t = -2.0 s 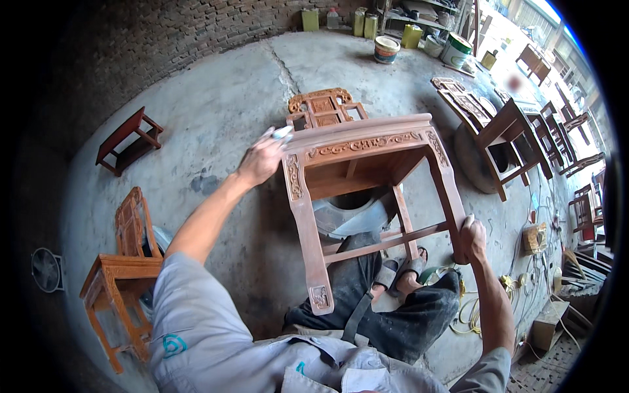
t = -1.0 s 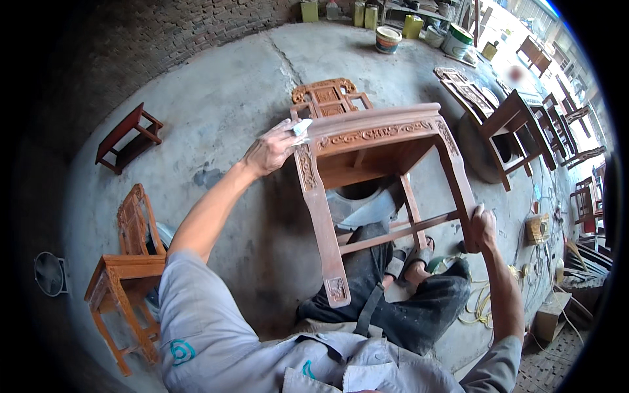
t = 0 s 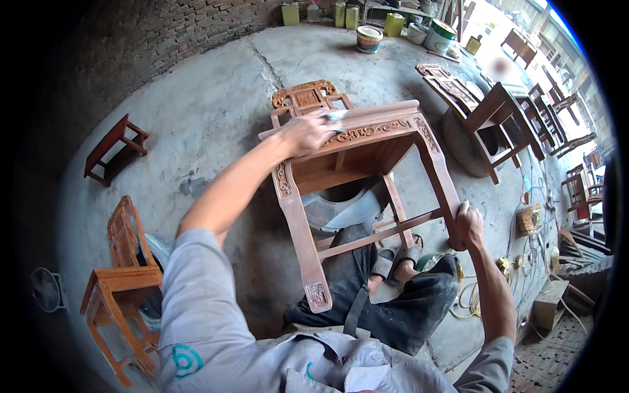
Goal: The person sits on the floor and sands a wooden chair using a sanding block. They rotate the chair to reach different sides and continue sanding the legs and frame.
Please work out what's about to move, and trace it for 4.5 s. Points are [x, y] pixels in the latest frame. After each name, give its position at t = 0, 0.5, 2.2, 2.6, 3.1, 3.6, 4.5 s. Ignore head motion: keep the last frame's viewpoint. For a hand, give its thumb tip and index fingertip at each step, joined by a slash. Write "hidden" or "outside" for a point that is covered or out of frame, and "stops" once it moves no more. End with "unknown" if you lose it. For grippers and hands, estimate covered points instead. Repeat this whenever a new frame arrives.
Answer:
carved unfinished wooden chair: [348, 167] [349, 167] [357, 163] [365, 163] [359, 166] stops
folded sandpaper pad: [335, 117] [241, 148] [383, 118] [403, 112] [414, 121] [415, 121] [398, 115]
left hand: [317, 137]/[335, 126] [235, 153]/[238, 142] [376, 122]/[385, 118] [400, 118]/[404, 112] [423, 140]/[421, 131] [419, 136]/[421, 128] [409, 134]/[408, 125]
right hand: [465, 202]/[463, 216] [466, 200]/[461, 215] [459, 203]/[455, 218] [454, 204]/[450, 218] [453, 210]/[454, 213] [454, 203]/[448, 216] [455, 205]/[451, 217]

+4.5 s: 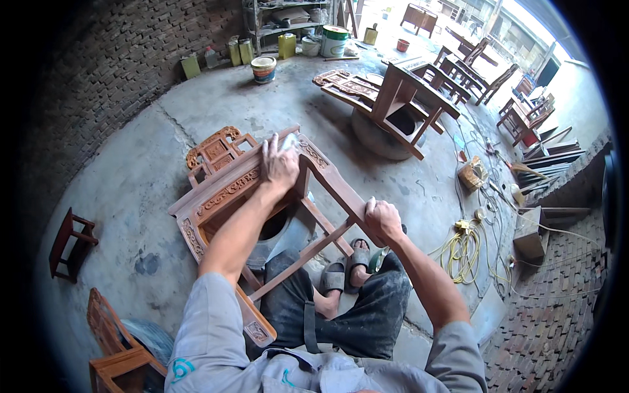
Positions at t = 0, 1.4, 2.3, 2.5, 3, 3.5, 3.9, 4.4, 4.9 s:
folded sandpaper pad: [289, 142] [313, 150] [375, 237] [322, 248] [307, 273] [307, 276] [276, 253] [332, 167] [330, 167]
left hand: [304, 156]/[303, 148] [324, 166]/[325, 158] [371, 254]/[375, 236] [321, 256]/[324, 230] [295, 277]/[287, 256] [293, 275]/[298, 268] [256, 233]/[254, 216] [232, 202]/[211, 174] [233, 206]/[209, 176]
right hand: [373, 203]/[376, 215] [378, 197]/[377, 200] [403, 191]/[397, 189] [376, 208]/[376, 197] [310, 272]/[312, 258] [308, 269]/[295, 259] [294, 263]/[281, 242] [335, 174]/[335, 158] [330, 175]/[332, 160]

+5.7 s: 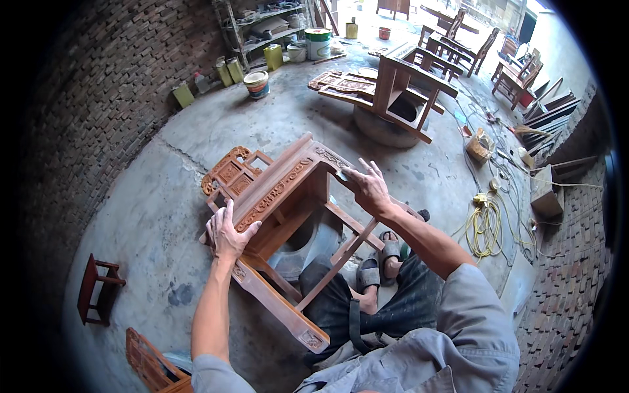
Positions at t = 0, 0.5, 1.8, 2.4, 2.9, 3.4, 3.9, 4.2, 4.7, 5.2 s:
folded sandpaper pad: [342, 175] [330, 159] [320, 151] [290, 164] [259, 201] [300, 151] [315, 158] [314, 159] [309, 167] [313, 160]
right hand: [347, 177]/[341, 163] [333, 166]/[326, 157] [327, 157]/[319, 148] [297, 173]/[286, 168] [271, 200]/[259, 193] [307, 157]/[296, 144] [329, 161]/[317, 156] [328, 163]/[313, 159] [326, 166]/[311, 164] [324, 162]/[311, 156]

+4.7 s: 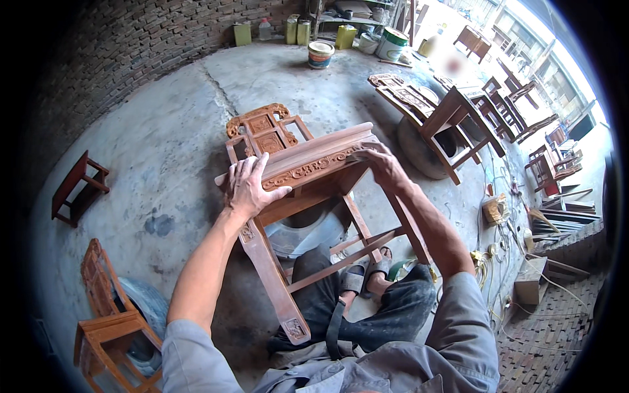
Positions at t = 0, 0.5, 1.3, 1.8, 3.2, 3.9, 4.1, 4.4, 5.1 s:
folded sandpaper pad: [354, 156] [360, 151] [362, 145] [360, 153] [344, 159] [345, 162] [330, 161] [331, 163] [325, 168]
right hand: [370, 163]/[358, 154] [370, 158]/[361, 147] [365, 156]/[354, 148] [370, 158]/[359, 150] [365, 163]/[350, 154] [363, 167]/[344, 158] [349, 167]/[333, 158] [348, 167]/[334, 158] [341, 174]/[325, 166]

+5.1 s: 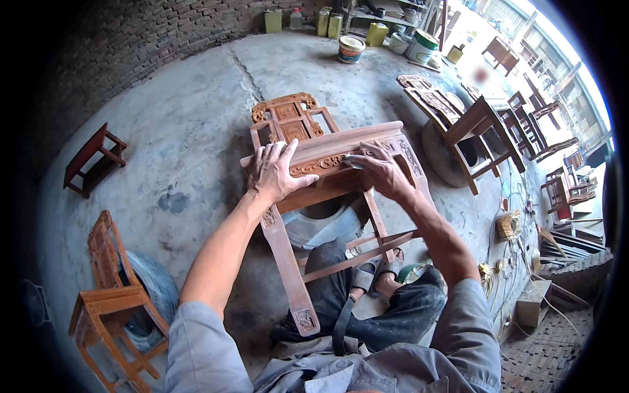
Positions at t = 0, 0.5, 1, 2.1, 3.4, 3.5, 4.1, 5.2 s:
folded sandpaper pad: [351, 161] [368, 157] [332, 159] [328, 166] [324, 168] [326, 167] [292, 179] [318, 164]
left hand: [314, 181]/[291, 139] [315, 181]/[292, 139] [316, 180]/[293, 138] [314, 180]/[294, 139] [259, 142]/[258, 152] stops
right hand: [366, 169]/[352, 159] [375, 167]/[361, 155] [353, 161]/[336, 155] [338, 174]/[326, 162] [339, 172]/[325, 167] [340, 173]/[325, 167] [312, 186]/[292, 178] [331, 168]/[315, 159]

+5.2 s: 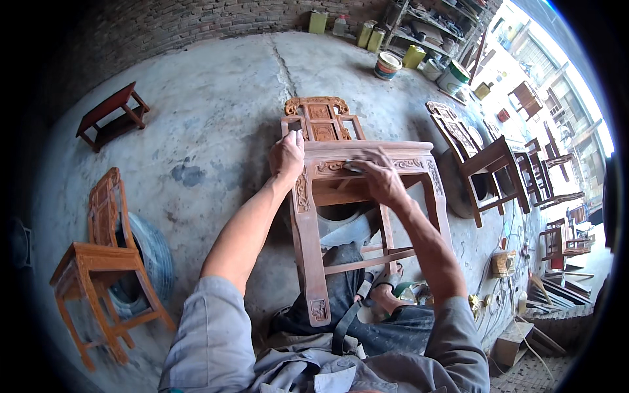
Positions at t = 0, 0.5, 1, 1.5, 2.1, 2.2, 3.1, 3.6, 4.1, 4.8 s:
folded sandpaper pad: [353, 166] [328, 168] [340, 170] [331, 164] [309, 162] [309, 168] [365, 165] [404, 158] [367, 221] [367, 253]
left hand: [300, 133]/[296, 144] [299, 131]/[295, 142] [299, 132]/[295, 142] [298, 131]/[295, 140] [291, 130]/[292, 135] [292, 130]/[294, 136] [287, 131]/[288, 136] [286, 132]/[288, 138] [329, 168]/[327, 156] [360, 257]/[359, 248]
right hand: [364, 172]/[352, 161] [349, 176]/[333, 163] [356, 182]/[339, 168] [346, 180]/[333, 161] [310, 180]/[309, 161] [308, 181]/[308, 163] [361, 180]/[362, 161] [393, 165]/[397, 154] [367, 215]/[367, 206] [450, 248]/[450, 241]

